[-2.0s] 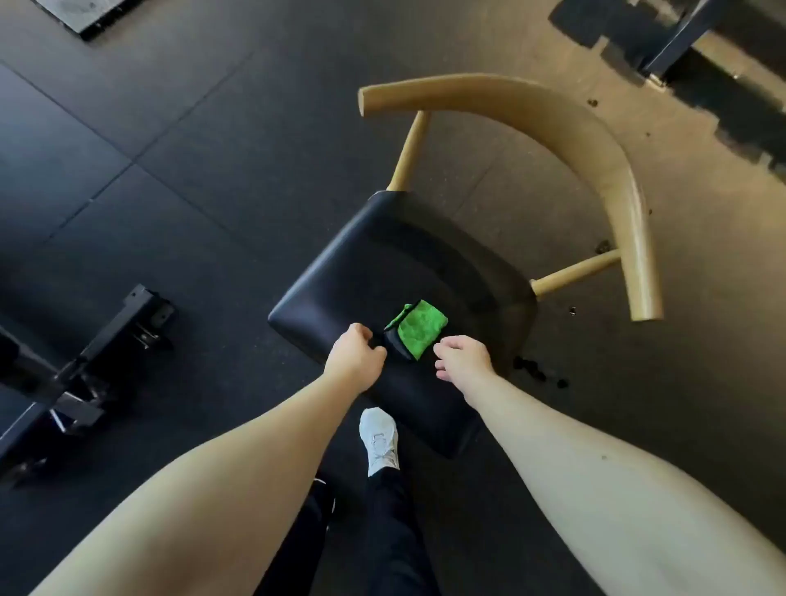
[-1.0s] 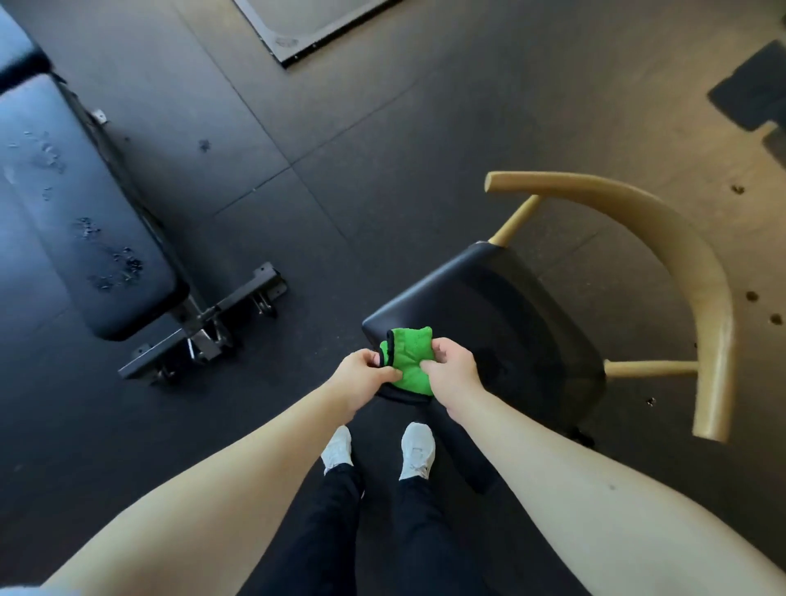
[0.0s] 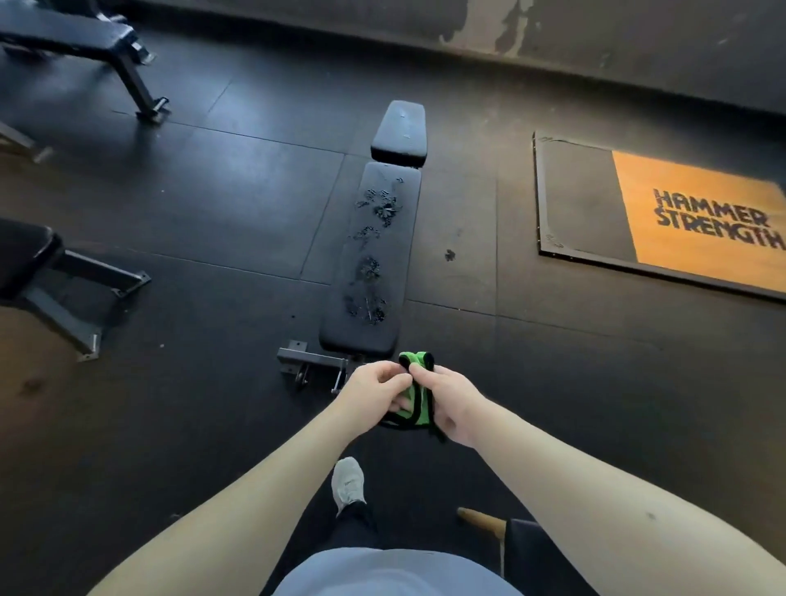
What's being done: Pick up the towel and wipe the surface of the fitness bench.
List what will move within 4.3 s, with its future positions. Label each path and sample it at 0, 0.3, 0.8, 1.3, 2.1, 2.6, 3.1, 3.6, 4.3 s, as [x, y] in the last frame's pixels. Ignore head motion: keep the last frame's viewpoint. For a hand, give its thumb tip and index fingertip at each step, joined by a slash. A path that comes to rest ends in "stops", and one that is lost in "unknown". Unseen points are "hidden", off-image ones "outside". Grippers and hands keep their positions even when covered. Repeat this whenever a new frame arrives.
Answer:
green and black towel: [414, 393] [363, 320] [341, 258] [364, 221] [417, 287] [382, 326] [389, 332] [377, 336] [362, 336]
left hand: [404, 380]/[411, 379] [355, 319]/[354, 311] [337, 259]/[332, 260] [366, 225]/[359, 223] [408, 303]/[410, 298] [388, 346]/[382, 350] [392, 348]/[378, 353] stops
right hand: [410, 370]/[402, 373] [368, 313]/[362, 311] [350, 258]/[351, 256] [366, 224]/[364, 229] [409, 282]/[405, 289] [380, 321]/[372, 327] [390, 338]/[375, 341] [377, 339]/[360, 339] [367, 348]/[346, 342]

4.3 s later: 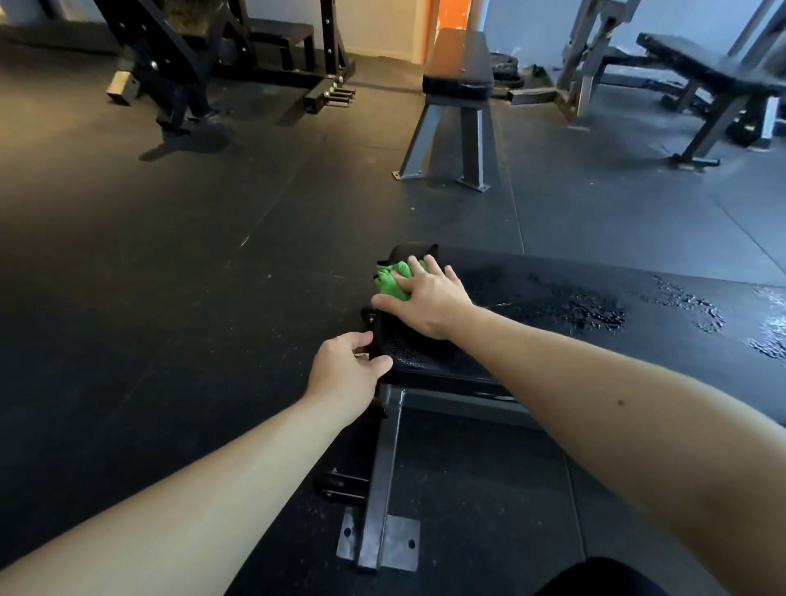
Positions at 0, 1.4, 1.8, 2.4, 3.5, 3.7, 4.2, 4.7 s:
green and black towel: [400, 276] [429, 323] [417, 301] [392, 276] [493, 247] [452, 263] [454, 293] [466, 324]
left hand: [386, 353]/[371, 329] [400, 349]/[376, 318] [417, 359]/[369, 310] [416, 357]/[385, 323] [416, 355]/[377, 296] [417, 355]/[381, 298] [433, 362]/[381, 303] [434, 363]/[381, 304]
right hand: [378, 296]/[394, 270] [428, 336]/[424, 312] [420, 316]/[415, 291] [395, 290]/[390, 277] [494, 260]/[499, 254] [447, 278]/[451, 267] [453, 308]/[451, 295] [467, 344]/[464, 326]

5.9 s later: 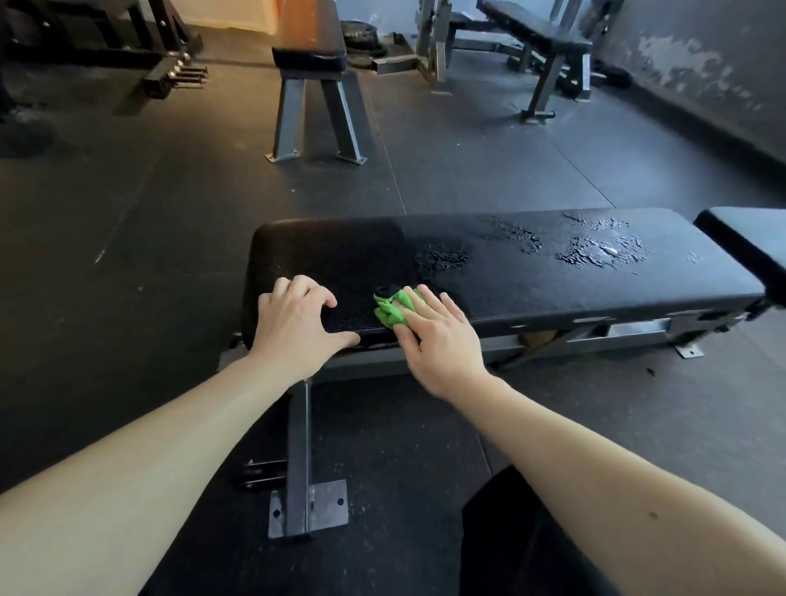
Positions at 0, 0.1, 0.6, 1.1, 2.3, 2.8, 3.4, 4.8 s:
green and black towel: [395, 307] [436, 295] [415, 298] [436, 271] [376, 233] [374, 212] [403, 218] [463, 295]
left hand: [361, 332]/[335, 300] [366, 331]/[341, 300] [367, 326]/[345, 299] [381, 307]/[355, 281] [370, 296]/[340, 275] [371, 292]/[341, 272] [377, 287]/[354, 270] [418, 304]/[399, 285]
right hand: [403, 323]/[398, 305] [440, 311]/[437, 296] [401, 317]/[400, 279] [435, 282]/[428, 263] [374, 246]/[371, 234] [374, 226]/[372, 226] [400, 230]/[396, 225] [465, 312]/[459, 296]

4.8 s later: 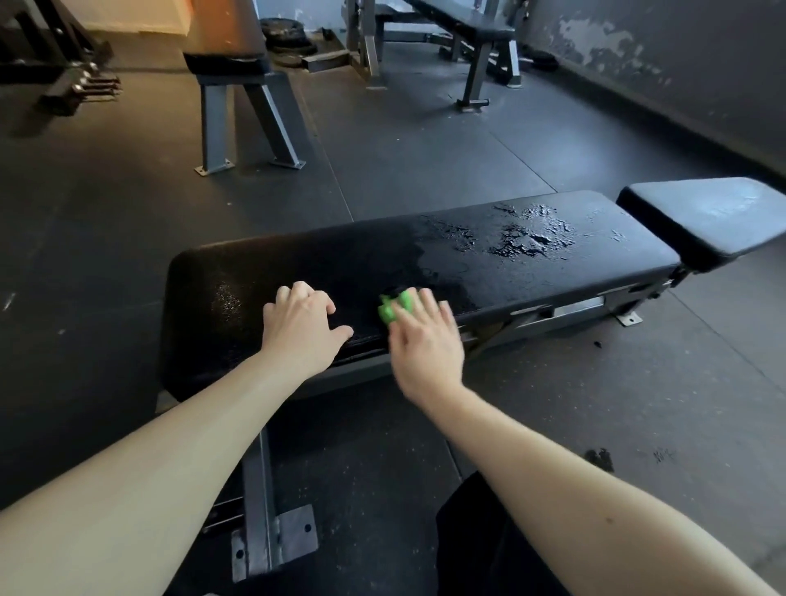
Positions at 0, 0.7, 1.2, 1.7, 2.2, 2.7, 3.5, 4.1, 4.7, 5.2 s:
green and black towel: [398, 305] [432, 281] [430, 256] [424, 237] [416, 213] [424, 206] [426, 255] [484, 275] [505, 279] [506, 271]
left hand: [352, 321]/[331, 303] [364, 306]/[343, 289] [361, 298]/[340, 284] [359, 291]/[338, 276] [362, 291]/[341, 274] [362, 290]/[342, 271] [372, 291]/[357, 278] [382, 306]/[370, 295] [403, 308]/[392, 296] [405, 309]/[396, 295]
right hand: [401, 323]/[395, 306] [435, 293]/[428, 277] [429, 266]/[424, 257] [424, 248]/[422, 240] [417, 221]/[414, 218] [426, 214]/[420, 211] [429, 264]/[422, 254] [484, 287]/[481, 272] [499, 291]/[498, 278] [504, 280]/[500, 273]

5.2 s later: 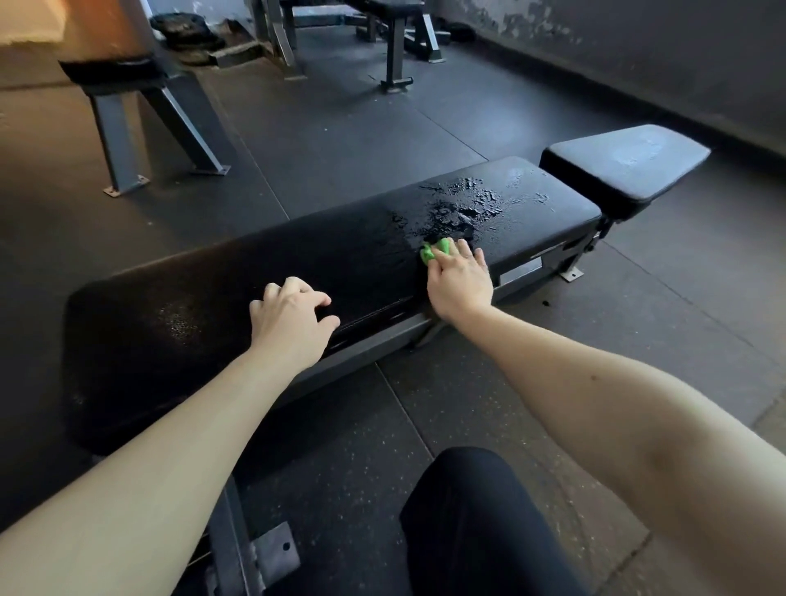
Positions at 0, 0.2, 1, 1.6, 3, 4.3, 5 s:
green and black towel: [437, 251] [392, 272] [425, 241] [413, 230] [382, 192] [401, 220] [475, 229]
left hand: [337, 308]/[327, 294] [337, 310]/[327, 294] [366, 270]/[351, 255] [366, 250]/[341, 234] [360, 243]/[335, 231] [361, 242]/[338, 234] [416, 256]/[393, 245]
right hand: [436, 260]/[433, 253] [395, 289]/[388, 276] [419, 254]/[411, 234] [404, 243]/[402, 224] [386, 203]/[376, 192] [407, 232]/[396, 217] [477, 240]/[470, 224]

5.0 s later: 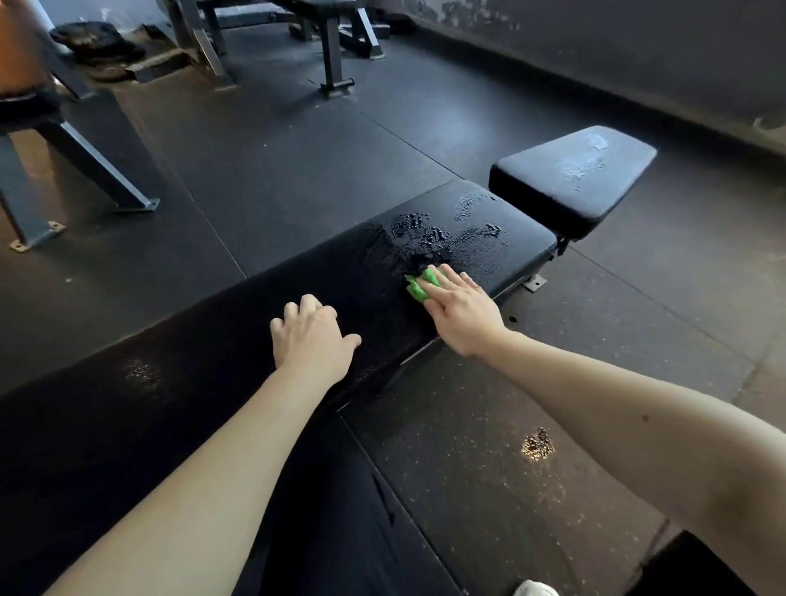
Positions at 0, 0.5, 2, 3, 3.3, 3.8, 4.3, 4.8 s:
green and black towel: [424, 284] [452, 282] [396, 237] [375, 208] [373, 244] [408, 257] [443, 275] [464, 282]
left hand: [358, 330]/[333, 316] [367, 318]/[344, 303] [335, 283]/[316, 273] [332, 281]/[317, 270] [332, 282]/[317, 271] [337, 285]/[322, 279] [397, 302]/[377, 286] [396, 303]/[377, 290]
right hand: [427, 298]/[417, 277] [455, 296]/[447, 275] [397, 252]/[391, 229] [380, 220]/[372, 209] [381, 255]/[368, 236] [417, 267]/[406, 249] [451, 285]/[440, 264] [470, 294]/[458, 273]

